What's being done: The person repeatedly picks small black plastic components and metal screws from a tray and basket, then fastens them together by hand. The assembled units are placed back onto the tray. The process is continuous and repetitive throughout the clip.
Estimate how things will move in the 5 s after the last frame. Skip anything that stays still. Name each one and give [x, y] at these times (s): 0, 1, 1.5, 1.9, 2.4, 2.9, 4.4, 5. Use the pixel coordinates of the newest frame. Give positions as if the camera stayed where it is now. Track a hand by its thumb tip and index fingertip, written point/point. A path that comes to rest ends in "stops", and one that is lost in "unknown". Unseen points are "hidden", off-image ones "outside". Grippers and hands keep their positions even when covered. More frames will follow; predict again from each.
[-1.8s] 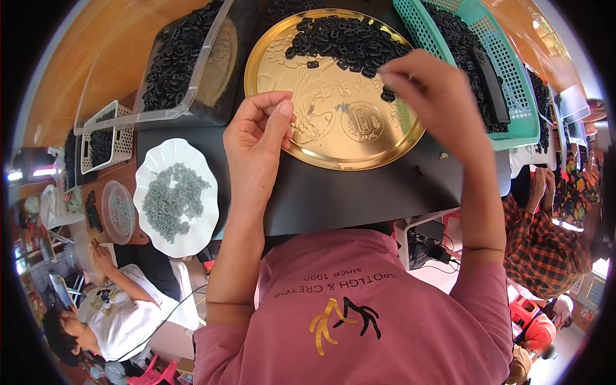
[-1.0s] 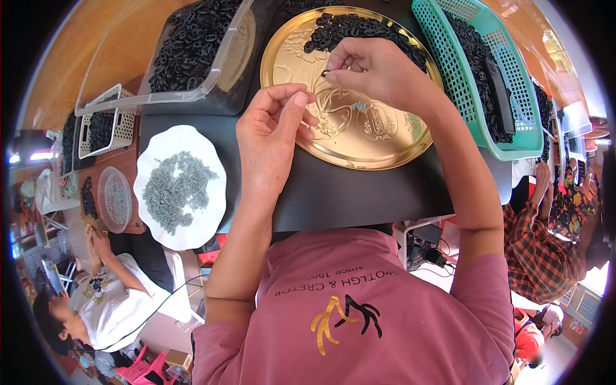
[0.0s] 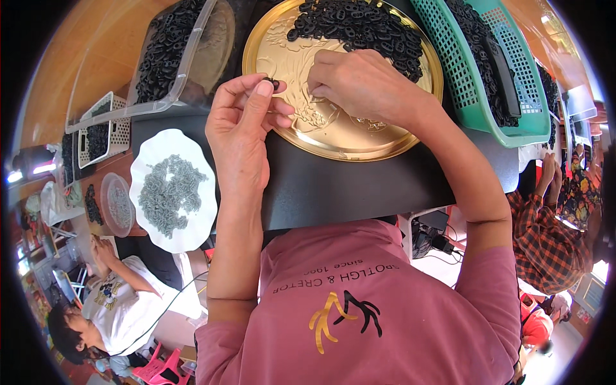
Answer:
small black plastic buckle part: [272, 84] [289, 87] [309, 94] [306, 91] [310, 94] [311, 94] [305, 91] [312, 95]
left hand: [266, 84]/[263, 78] [285, 90]/[282, 78] [305, 96]/[306, 84] [305, 96]/[305, 89] [310, 97]/[309, 92] stops
right hand: [327, 90]/[325, 83] [344, 101]/[347, 97] [342, 73]/[336, 72] [331, 81]/[325, 79] [325, 86]/[323, 89] [326, 86]/[327, 88] [326, 87]/[328, 86] [324, 93]/[333, 89]

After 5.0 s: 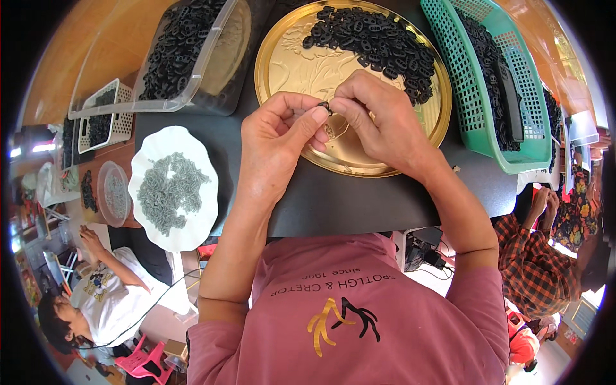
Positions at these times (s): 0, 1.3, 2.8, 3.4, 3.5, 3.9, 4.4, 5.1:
small black plastic buckle part: [325, 108] [326, 110] [303, 94] [319, 101] [316, 100] stops
black plastic oval ring part: [308, 42] [308, 42] [305, 48] [338, 70] [338, 71] [341, 73] [336, 77] [327, 86]
left hand: [324, 111]/[322, 108] [327, 114]/[324, 110] [300, 98]/[301, 93] [316, 105]/[317, 93] [313, 104]/[314, 92] [311, 103]/[314, 91] [306, 98]/[308, 91] [309, 98]/[311, 95]
right hand: [337, 107]/[345, 103] [338, 111]/[345, 108] [317, 50]/[317, 40] [347, 78]/[335, 61] [348, 80]/[335, 63] [345, 83]/[338, 66] [346, 82]/[345, 78] [341, 90]/[341, 85]

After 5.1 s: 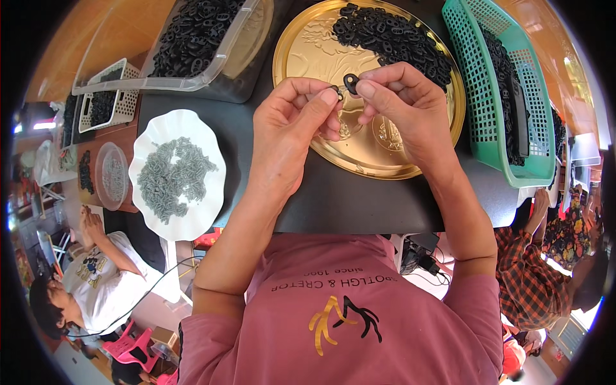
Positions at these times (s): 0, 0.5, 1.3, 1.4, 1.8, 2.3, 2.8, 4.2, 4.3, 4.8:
small black plastic buckle part: [336, 92] [337, 92] [345, 101] [350, 105] [357, 116] [355, 115] [354, 121] hidden hidden hidden
black plastic oval ring part: [351, 83] [345, 88] [347, 96] [352, 100] [359, 109] [357, 110] [356, 119] hidden hidden hidden
left hand: [330, 93]/[331, 90] [332, 94]/[333, 91] [343, 107]/[337, 94] [351, 114]/[344, 93] [362, 132]/[357, 96] [364, 130]/[357, 99] [365, 135]/[359, 108] [369, 115]/[371, 95] [365, 115]/[366, 90] [366, 122]/[364, 98]
right hand: [364, 88]/[363, 84] [358, 95]/[358, 87] [362, 100]/[358, 95] [367, 102]/[363, 98] [377, 107]/[369, 107] [373, 100]/[368, 110] [370, 116]/[368, 128] [410, 123]/[389, 90] [405, 124]/[375, 93] [400, 132]/[364, 105]

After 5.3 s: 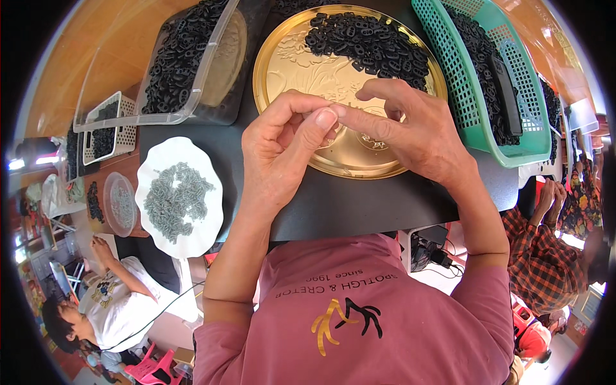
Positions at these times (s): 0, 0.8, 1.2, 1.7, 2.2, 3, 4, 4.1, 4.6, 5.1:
small black plastic buckle part: hidden hidden hidden [326, 63] [325, 72] [324, 90] [294, 123] [293, 121] [298, 111] [326, 104]
left hand: [329, 117]/[333, 110] [296, 104]/[306, 108] unknown
right hand: [382, 126]/[340, 115] [371, 78]/[373, 76] [344, 54]/[344, 50] [342, 59]/[340, 57] [333, 64]/[339, 61] [331, 81]/[331, 86] [332, 94]/[334, 88] [331, 92]/[335, 87] [336, 86]/[338, 81] [349, 91]/[343, 89]

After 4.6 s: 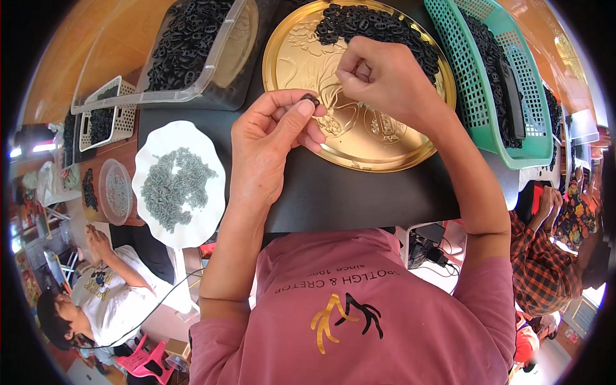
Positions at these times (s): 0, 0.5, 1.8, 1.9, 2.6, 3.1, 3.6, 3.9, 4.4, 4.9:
small black plastic buckle part: [310, 99] [340, 93] [344, 99] [344, 99] [344, 100] [345, 103] [343, 106] [342, 104] [335, 108] [337, 99]
tiny metal spring: hidden [355, 84] [351, 97] [350, 97] [357, 100] [351, 104] [346, 105] [347, 104] hidden hidden
left hand: [307, 103]/[314, 97] [338, 97]/[337, 91] [345, 103]/[342, 101] [346, 105]/[343, 102] [341, 101]/[342, 101] [342, 105]/[345, 107] [342, 109]/[344, 110] [338, 106]/[340, 108] [334, 110]/[335, 110] [333, 100]/[334, 98]
right hand: [348, 76]/[351, 72] [365, 82]/[358, 79] [359, 97]/[361, 94] [358, 99]/[361, 96] [366, 96]/[370, 92] [360, 112]/[364, 105] [355, 118]/[358, 111] [357, 114]/[360, 105] [346, 121]/[353, 111] [430, 112]/[428, 99]

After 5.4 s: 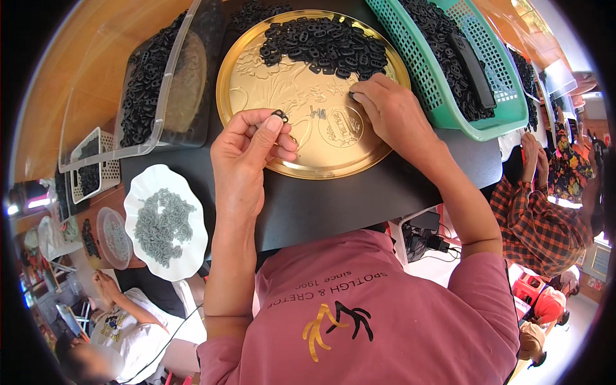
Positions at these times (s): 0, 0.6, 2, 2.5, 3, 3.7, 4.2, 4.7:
small black plastic buckle part: [280, 116] [283, 117] [286, 116] [283, 112] [285, 110] [288, 111] [288, 112] [309, 131]
black plastic oval ring part: [353, 94] [348, 92] [304, 91] [301, 97] [296, 98] [287, 104] [286, 105] [305, 124]
left hand: [274, 118]/[277, 115] [278, 120]/[281, 117] [279, 120]/[284, 108] [276, 114]/[281, 109] [280, 113]/[283, 110] [279, 114]/[285, 113] [285, 118]/[284, 112] [321, 143]/[306, 118]
right hand: [364, 100]/[362, 95] [357, 94]/[351, 86] [311, 96]/[301, 83] [310, 101]/[303, 90] [309, 100]/[302, 90] [303, 110]/[295, 94] [303, 109]/[295, 99] [319, 112]/[317, 105]

